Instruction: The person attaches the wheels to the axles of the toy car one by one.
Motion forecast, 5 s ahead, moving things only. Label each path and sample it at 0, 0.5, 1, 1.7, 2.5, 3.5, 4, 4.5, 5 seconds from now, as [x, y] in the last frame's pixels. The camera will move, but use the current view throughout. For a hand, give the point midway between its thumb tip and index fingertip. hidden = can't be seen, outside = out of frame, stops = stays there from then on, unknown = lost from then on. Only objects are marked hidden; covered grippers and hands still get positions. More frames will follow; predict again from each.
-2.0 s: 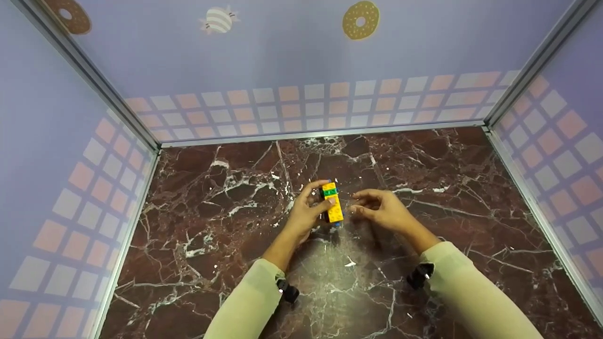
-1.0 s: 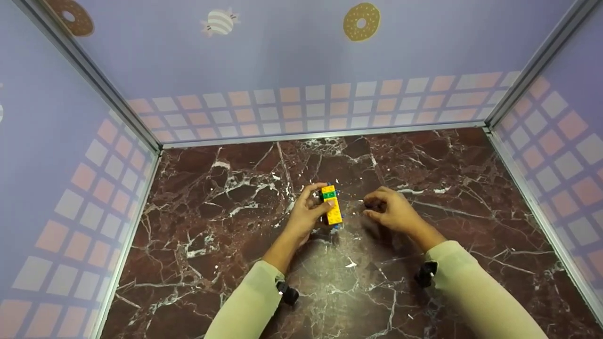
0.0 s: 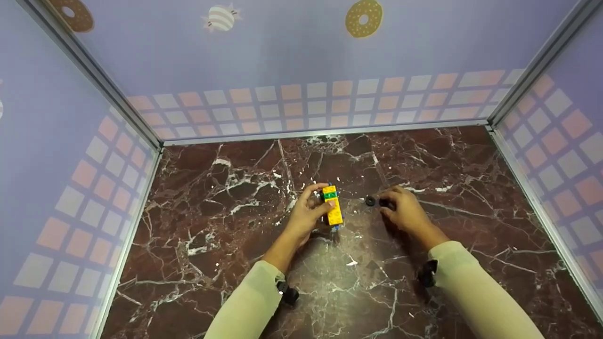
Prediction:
small black toy wheel: [383, 202] [385, 201] [378, 196] [360, 192] [348, 193] stops
right hand: [376, 200] [381, 199] [375, 192] [355, 188] [345, 190] stops

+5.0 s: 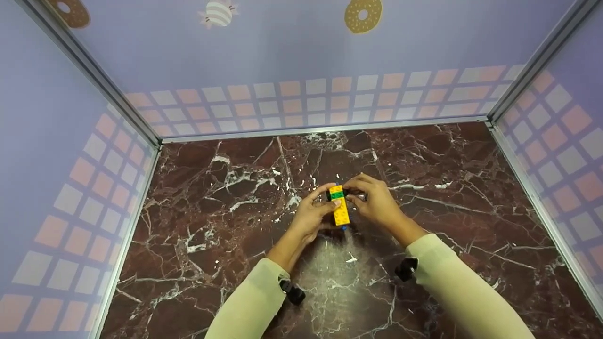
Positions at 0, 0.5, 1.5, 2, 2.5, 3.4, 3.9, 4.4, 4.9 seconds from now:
small black toy wheel: hidden hidden [369, 198] [370, 201] [371, 201] [371, 200] [369, 199] [362, 201] [355, 205]
right hand: [341, 189] [342, 188] [365, 193] [365, 198] [368, 200] [367, 197] [365, 196] [358, 198] [351, 204]

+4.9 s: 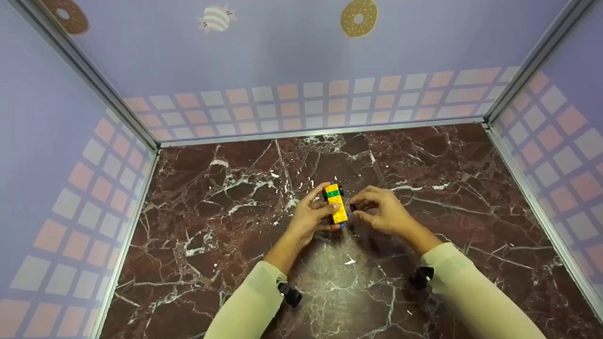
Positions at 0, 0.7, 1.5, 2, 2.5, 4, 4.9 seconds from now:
right hand: [349, 206] [347, 209] [345, 210] [344, 210] [343, 210] [345, 210] [335, 204]

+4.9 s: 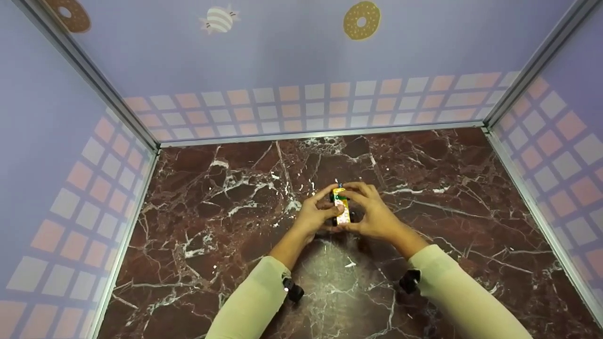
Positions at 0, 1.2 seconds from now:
left hand: [337, 192] [322, 197]

